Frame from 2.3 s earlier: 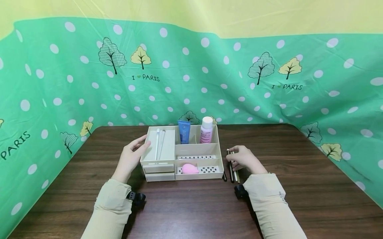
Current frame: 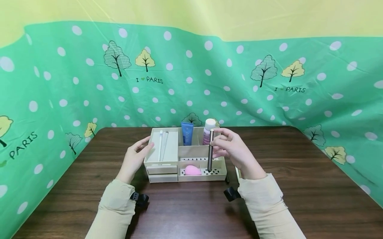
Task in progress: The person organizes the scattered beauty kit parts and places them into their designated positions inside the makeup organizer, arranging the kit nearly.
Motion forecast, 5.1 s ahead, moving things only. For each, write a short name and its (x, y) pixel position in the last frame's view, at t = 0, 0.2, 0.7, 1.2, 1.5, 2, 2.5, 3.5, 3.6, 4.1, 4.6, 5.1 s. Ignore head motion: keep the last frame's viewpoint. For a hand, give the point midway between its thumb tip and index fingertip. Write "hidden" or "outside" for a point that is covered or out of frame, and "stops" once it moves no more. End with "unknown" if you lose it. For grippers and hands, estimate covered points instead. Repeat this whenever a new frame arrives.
black makeup pen: (211, 151) (203, 150) (184, 148) (169, 147) (163, 146) (158, 144) (157, 145) (156, 149) stops
right hand: (218, 137) (210, 136) (190, 135) (174, 134) (169, 134) (164, 133) (163, 134) (167, 134) (168, 135) (182, 135) (200, 134) (217, 132)

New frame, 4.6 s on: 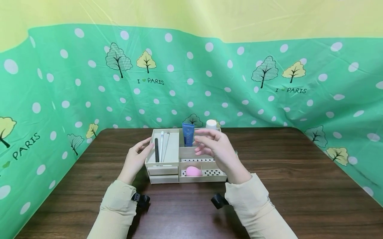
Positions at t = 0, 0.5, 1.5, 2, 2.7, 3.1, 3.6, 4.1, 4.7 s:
black makeup pen: hidden (228, 175) (228, 175) (228, 175) (228, 175) (227, 171) (228, 171) (229, 170) (230, 163)
right hand: (201, 135) (218, 132) (237, 137) (236, 145) (231, 159) (231, 162) (231, 163) (231, 160) (235, 150)

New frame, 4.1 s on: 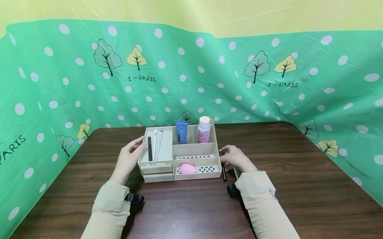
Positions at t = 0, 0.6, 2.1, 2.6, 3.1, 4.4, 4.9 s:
black makeup pen: (223, 167) (224, 159) (211, 145) (205, 146) (197, 150) (172, 142) (170, 143)
right hand: (225, 157) (229, 146) (217, 131) (211, 132) (202, 136) (177, 131) (174, 133)

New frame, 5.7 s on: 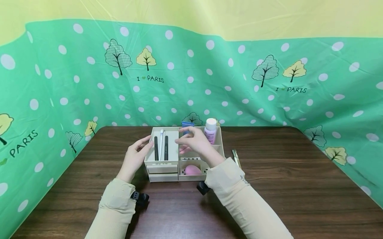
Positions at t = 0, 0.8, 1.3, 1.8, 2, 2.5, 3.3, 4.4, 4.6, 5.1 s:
right hand: (182, 136) (200, 135) (217, 135) (228, 134) (231, 134) (240, 136) (242, 149) (243, 161) stops

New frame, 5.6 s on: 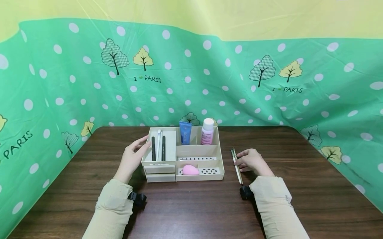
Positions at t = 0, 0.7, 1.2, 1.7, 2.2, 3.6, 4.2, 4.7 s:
gold-handled makeup brush: (238, 165) (238, 159) (235, 151) (230, 148) (223, 149) (187, 145) (175, 142) (172, 142)
right hand: (242, 162) (243, 151) (241, 143) (237, 138) (228, 138) (190, 133) (179, 133) (177, 133)

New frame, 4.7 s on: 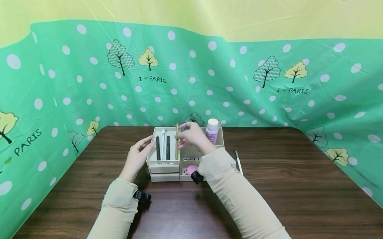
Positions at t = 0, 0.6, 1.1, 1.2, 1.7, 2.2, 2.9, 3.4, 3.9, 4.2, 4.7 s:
right hand: (181, 133) (181, 133) (182, 133) (183, 132) (191, 132) (202, 133) (216, 138) (224, 140) (233, 140) (237, 141) (243, 146)

